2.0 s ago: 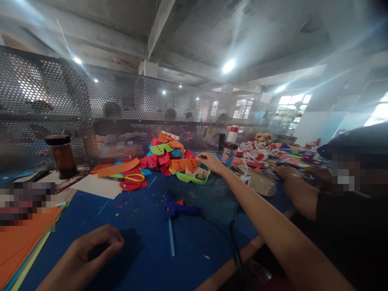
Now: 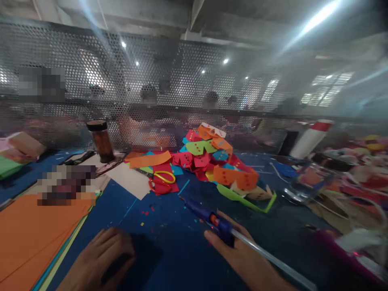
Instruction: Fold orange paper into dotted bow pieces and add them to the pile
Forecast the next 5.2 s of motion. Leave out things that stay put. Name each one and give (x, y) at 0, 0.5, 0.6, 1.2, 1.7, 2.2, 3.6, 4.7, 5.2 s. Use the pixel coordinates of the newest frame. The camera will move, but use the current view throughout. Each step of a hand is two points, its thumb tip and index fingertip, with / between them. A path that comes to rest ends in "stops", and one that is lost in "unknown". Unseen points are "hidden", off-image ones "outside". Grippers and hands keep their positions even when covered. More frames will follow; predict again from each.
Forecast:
blue hot glue gun: (215, 222) (220, 218) (219, 218) (217, 222) (215, 224) (215, 224) (213, 223) (211, 229) (208, 227)
left hand: (134, 257)/(133, 259) (131, 241)/(136, 228) (130, 237)/(135, 221) (136, 212)/(143, 195) stops
right hand: (207, 230)/(206, 214) (209, 226)/(213, 227) (209, 226)/(214, 227) (214, 228)/(212, 219) (217, 230)/(209, 220) (212, 227)/(209, 220) (215, 231)/(209, 221) (214, 235)/(204, 222) (227, 243)/(211, 221)

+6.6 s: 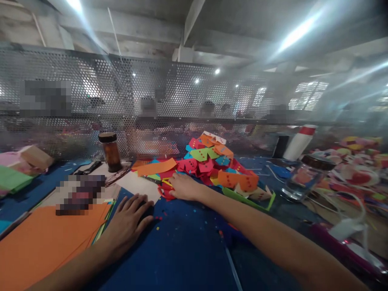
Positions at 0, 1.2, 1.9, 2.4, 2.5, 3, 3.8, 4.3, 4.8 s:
scissors with yellow and red handles: (162, 184) (170, 182) (171, 183) (173, 181) (173, 182) (177, 240) (177, 253) stops
off-white paper sheet: (139, 186) (141, 191) (140, 193) (138, 194) (139, 195) (138, 189) (140, 204) stops
orange paper strip: (157, 168) (157, 168) (157, 168) (157, 168) (157, 168) (157, 168) (153, 168) (152, 166) (143, 168)
left hand: (152, 217)/(154, 202) (151, 215)/(155, 210) (149, 214)/(152, 208) (150, 212)/(152, 209) (150, 211)/(151, 211) (134, 189)/(135, 192) (151, 218)/(154, 220) stops
right hand: (169, 191)/(168, 184) (178, 188)/(177, 181) (179, 190)/(178, 184) (183, 188)/(183, 184) (186, 190)/(185, 186) (211, 251)/(200, 240) (163, 177)/(161, 171) (162, 174)/(161, 168) (156, 171)/(157, 168)

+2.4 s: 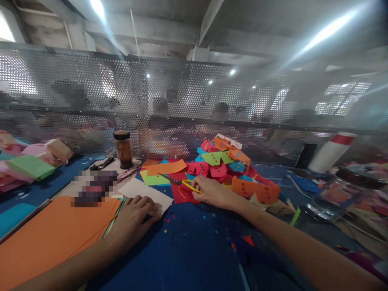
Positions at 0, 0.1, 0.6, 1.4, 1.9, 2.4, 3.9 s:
scissors with yellow and red handles: (182, 184) (183, 186) (186, 249) (186, 264) stops
off-white paper sheet: (147, 194) (148, 195) (147, 189) (149, 205) (150, 204) (150, 206) (162, 189)
orange paper strip: (167, 168) (167, 168) (167, 168) (163, 169) (161, 167) (153, 168) (161, 178)
left hand: (158, 215)/(160, 211) (158, 213)/(159, 214) (143, 190)/(144, 192) (159, 221)/(162, 223) (161, 221)/(164, 223) (160, 223)/(164, 226) (139, 185)/(138, 176)
right hand: (193, 193)/(193, 189) (196, 195)/(196, 191) (223, 268)/(211, 253) (173, 179)/(171, 173) (171, 176)/(170, 170) (166, 172)/(167, 170) (189, 181)/(185, 174)

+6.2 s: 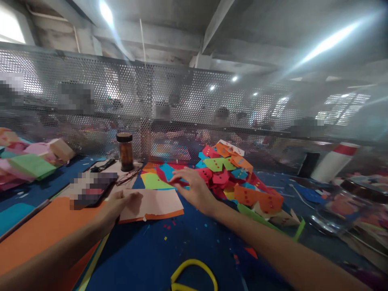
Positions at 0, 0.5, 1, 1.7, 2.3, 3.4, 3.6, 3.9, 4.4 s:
off-white paper sheet: (152, 203) (127, 196) hidden hidden hidden hidden hidden hidden hidden
red paper strip: (170, 175) (149, 205) (153, 197) (156, 185) (159, 167) (170, 169) stops
left hand: (143, 192)/(141, 195) (146, 198)/(145, 196) (146, 191)/(147, 189) (145, 194)/(140, 184) (146, 204)/(150, 197) (159, 196)/(160, 190) stops
right hand: (174, 183)/(171, 183) (170, 204)/(165, 207) (165, 198)/(164, 175) (173, 183)/(173, 182) (168, 178)/(168, 172) (172, 167)/(172, 162) (171, 168)/(172, 163) (172, 182)/(171, 176) (170, 188)/(169, 182)

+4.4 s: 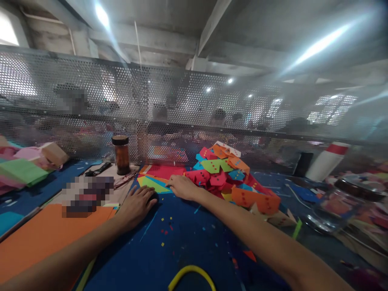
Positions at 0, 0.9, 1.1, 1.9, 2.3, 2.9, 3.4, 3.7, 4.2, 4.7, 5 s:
right hand: (168, 191)/(166, 184) (167, 192)/(166, 187) (165, 192)/(161, 189) (164, 192)/(161, 189) (167, 190)/(160, 193) (168, 193)/(161, 198) (180, 193)/(172, 196) (182, 197)/(175, 201) (179, 195)/(170, 194) (176, 192)/(167, 191) (177, 189)/(168, 188)

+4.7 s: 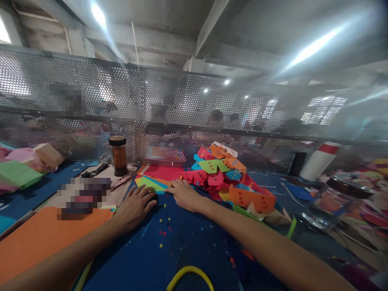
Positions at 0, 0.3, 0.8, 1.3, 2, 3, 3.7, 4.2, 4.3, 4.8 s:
left hand: (156, 201)/(158, 194) (154, 200)/(156, 190) (153, 199)/(154, 193) (146, 224)/(147, 213) (145, 232)/(149, 227) (147, 236)/(150, 234) stops
right hand: (173, 193)/(164, 192) (175, 190)/(166, 189) (243, 236)/(236, 236) (260, 281)/(251, 267) (256, 272)/(239, 246) (254, 276)/(239, 250) (251, 278)/(237, 252) (252, 281)/(238, 253) stops

